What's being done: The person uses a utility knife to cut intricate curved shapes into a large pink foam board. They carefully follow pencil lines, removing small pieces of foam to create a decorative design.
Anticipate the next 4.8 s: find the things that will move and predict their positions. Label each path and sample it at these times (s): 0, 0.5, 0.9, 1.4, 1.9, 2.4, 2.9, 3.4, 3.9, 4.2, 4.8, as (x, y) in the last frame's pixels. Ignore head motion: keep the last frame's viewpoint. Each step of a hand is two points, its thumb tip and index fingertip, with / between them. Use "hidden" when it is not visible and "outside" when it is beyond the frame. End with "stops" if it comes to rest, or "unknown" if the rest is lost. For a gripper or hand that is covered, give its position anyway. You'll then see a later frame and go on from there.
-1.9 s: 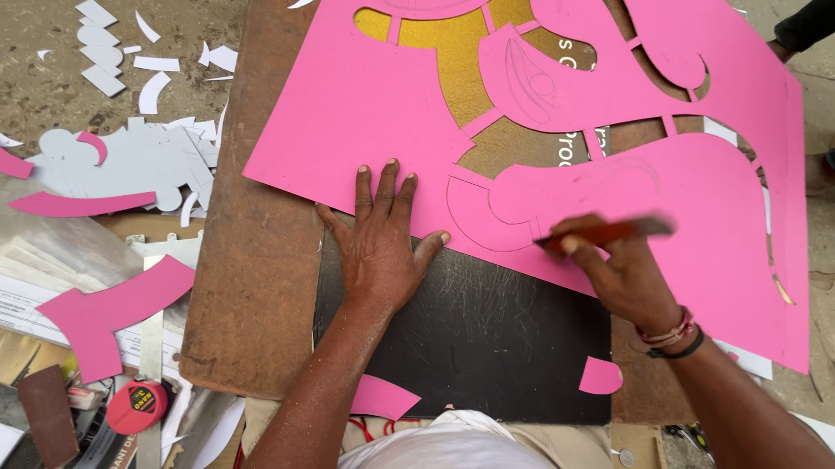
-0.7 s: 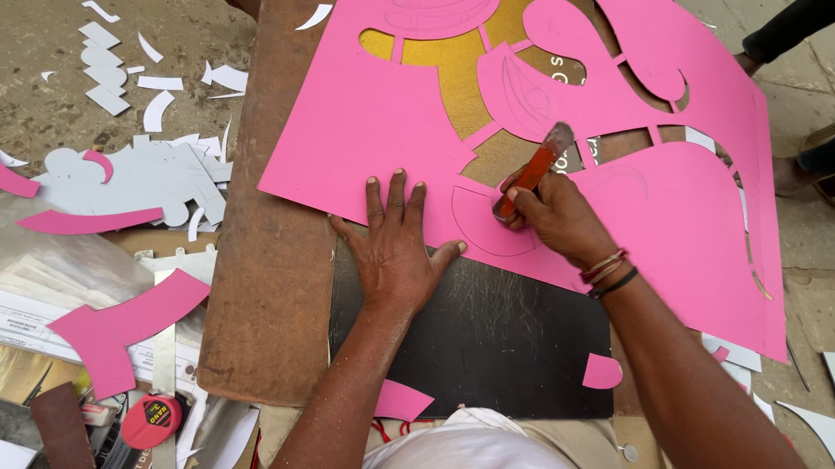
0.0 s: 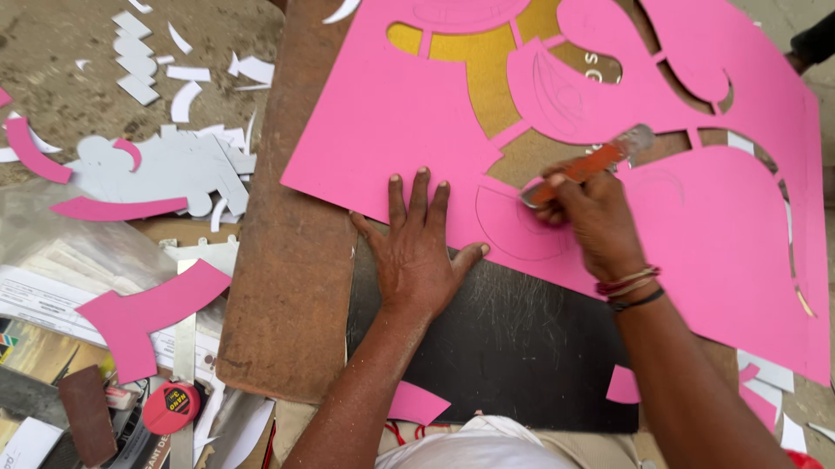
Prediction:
orange utility knife: (586, 165) (536, 155) (529, 129) (517, 149) (514, 165) (507, 192) (525, 220) (541, 229) (569, 241) (581, 244) (590, 309)
right hand: (555, 176)/(544, 176) (508, 163)/(499, 167) (501, 147)/(496, 158) (494, 170)/(490, 178) (491, 187)/(489, 197) (500, 218)/(507, 229) (519, 245)/(564, 255) (537, 253)/(524, 246) (564, 253)/(542, 248) (581, 251)/(556, 246) (577, 283)/(571, 266)

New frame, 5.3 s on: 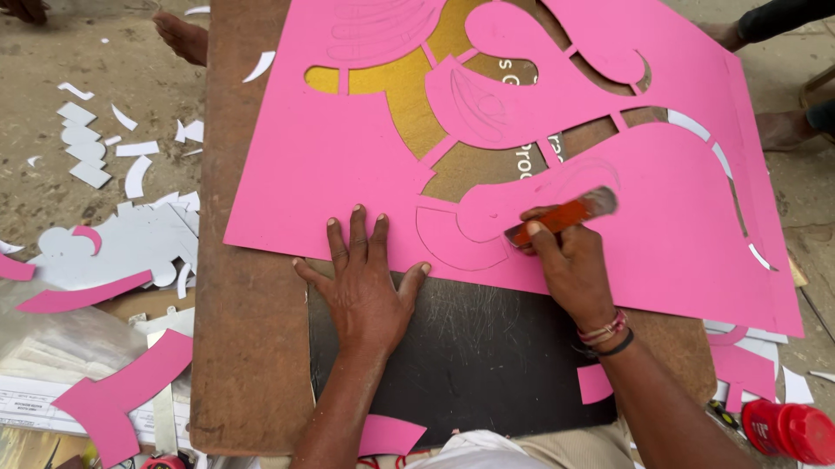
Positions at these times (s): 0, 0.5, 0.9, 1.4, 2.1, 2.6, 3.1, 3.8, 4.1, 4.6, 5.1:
orange utility knife: (561, 218) (552, 210) (536, 212) (546, 228) (547, 221) (531, 217) (546, 219) (555, 222) stops
left hand: (429, 268)/(380, 215) (492, 283)/(460, 218) stops
right hand: (535, 222)/(525, 219) (523, 220)/(518, 218) (514, 225)/(508, 229) (524, 245)/(517, 246) (520, 228)/(513, 223) (515, 230)/(509, 236) (522, 232)/(511, 237) (530, 232)/(516, 233) (530, 230)/(517, 229) (530, 233)/(522, 224) (531, 223)/(526, 215)

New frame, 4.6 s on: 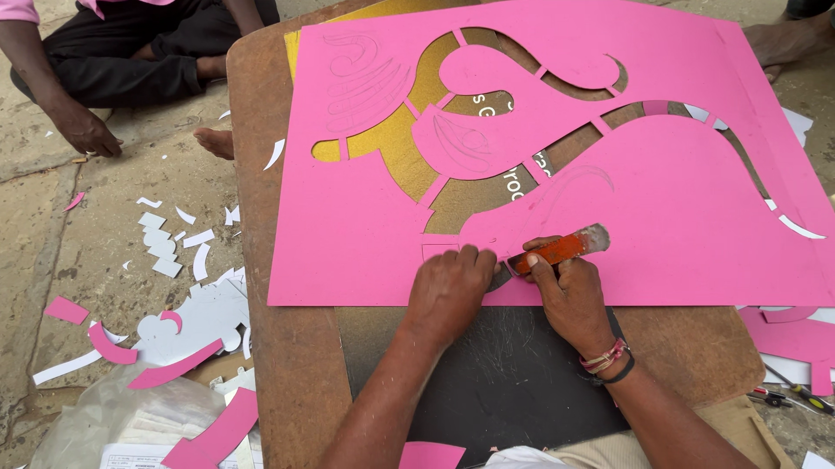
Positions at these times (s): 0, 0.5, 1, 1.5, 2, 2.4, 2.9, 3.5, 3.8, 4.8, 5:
orange utility knife: (558, 249) (560, 245) (545, 242) (547, 245) (549, 250) (551, 252) (528, 238) (498, 216) (495, 218) (487, 218) (491, 214)
left hand: (494, 269)/(480, 270) (485, 279)/(490, 273) (498, 280)/(495, 280) (498, 286)/(490, 285) (467, 294)/(418, 260) (461, 288)/(419, 272) (441, 277)/(420, 276) (464, 288)/(420, 269) (464, 289)/(417, 270) (458, 287)/(418, 270) (457, 287)/(416, 269)
right hand: (534, 257)/(527, 249) (531, 247)/(527, 239) (521, 246)/(517, 240) (522, 250)/(519, 241) (523, 253)/(519, 245) (524, 256)/(520, 247) (501, 247)/(496, 241) (474, 229)/(473, 228) (472, 232)/(473, 228) (473, 235)/(472, 239) (468, 229)/(465, 228)

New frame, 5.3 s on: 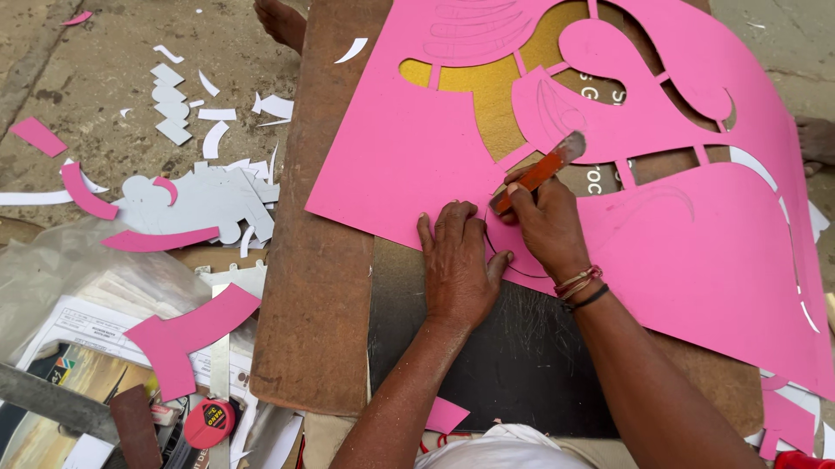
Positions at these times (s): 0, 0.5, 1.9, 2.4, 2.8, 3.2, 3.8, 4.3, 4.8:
orange utility knife: (539, 172) (569, 175) (574, 203) (550, 196) (545, 205) (544, 217) (599, 197) stops
C-shaped pink foam cutout: (505, 240) (505, 240) (505, 240) (505, 240) (505, 240) (505, 240) (537, 264) (542, 259) (547, 258)
left hand: (511, 256)/(482, 225) (511, 238)/(482, 222) (510, 239)/(492, 203) (508, 237)/(492, 203) (506, 234)/(494, 204) (505, 233)/(495, 203) (517, 242)/(497, 199) (522, 253)/(511, 205) (527, 253)/(523, 217)
right hand: (516, 183)/(507, 186) (543, 177)/(528, 179) (548, 209)/(544, 209) (534, 220)/(532, 227) (534, 229)/(545, 242) (537, 242)/(548, 249) (570, 211)/(556, 208) (581, 200)/(566, 197) (576, 199)/(564, 195)

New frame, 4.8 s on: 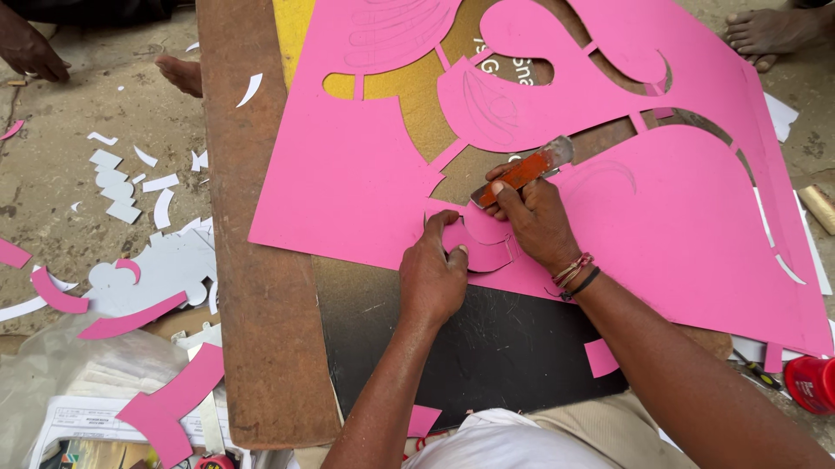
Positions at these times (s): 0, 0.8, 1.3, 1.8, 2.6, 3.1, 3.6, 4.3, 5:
orange utility knife: (523, 172) (527, 173) (532, 178) (541, 174) (548, 241) (518, 222) (576, 201) (833, 225) (797, 209)
large pink foam stencil sheet: (522, 138) (522, 138) (533, 145) (511, 144) (499, 152) (499, 152) (499, 152) (507, 139) (511, 124)
C-shaped pink foam cutout: (475, 253) (445, 353) (438, 386) (438, 386) (438, 386) (438, 386) (438, 386) (438, 386) (451, 394)
left hand: (462, 249)/(452, 214) (429, 325)/(424, 311) (332, 210)/(281, 181) (288, 266)/(262, 246) (487, 310)/(456, 252) (488, 308)/(455, 250) (495, 339)/(467, 260) (477, 320)/(460, 255) (472, 357)/(425, 290)
right hand: (498, 184)/(489, 181) (504, 186)/(494, 184) (504, 190)/(495, 185) (513, 187)/(505, 183) (518, 248)/(514, 244) (501, 242)/(510, 251) (545, 218)/(533, 212) (797, 211)/(789, 206) (833, 233)/(790, 227)

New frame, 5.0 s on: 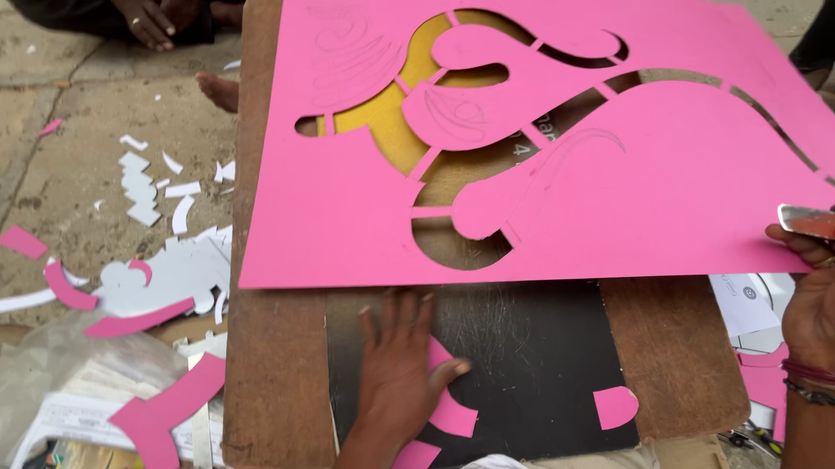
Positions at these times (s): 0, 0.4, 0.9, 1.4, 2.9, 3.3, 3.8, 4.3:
orange utility knife: (809, 221) (787, 252) (773, 316) (663, 304) (443, 259) (436, 262) (452, 261) (449, 250)
large pink foam stencil sheet: (515, 135) (514, 144) (499, 167) (480, 189) (467, 201) stops
C-shaped pink foam cutout: (445, 400) (498, 376) (489, 379) stops
left hand: (467, 364)/(422, 297) (586, 425)/(577, 352) (430, 303)/(405, 256) (428, 257)/(389, 205) (433, 258)/(394, 196) stops
right hand: outside/(803, 240) (796, 253)/(769, 256) (775, 322)/(758, 319) (629, 342)/(606, 319) (429, 275)/(423, 265) (424, 274)/(414, 270) (443, 276)/(428, 269) (431, 271)/(426, 264)

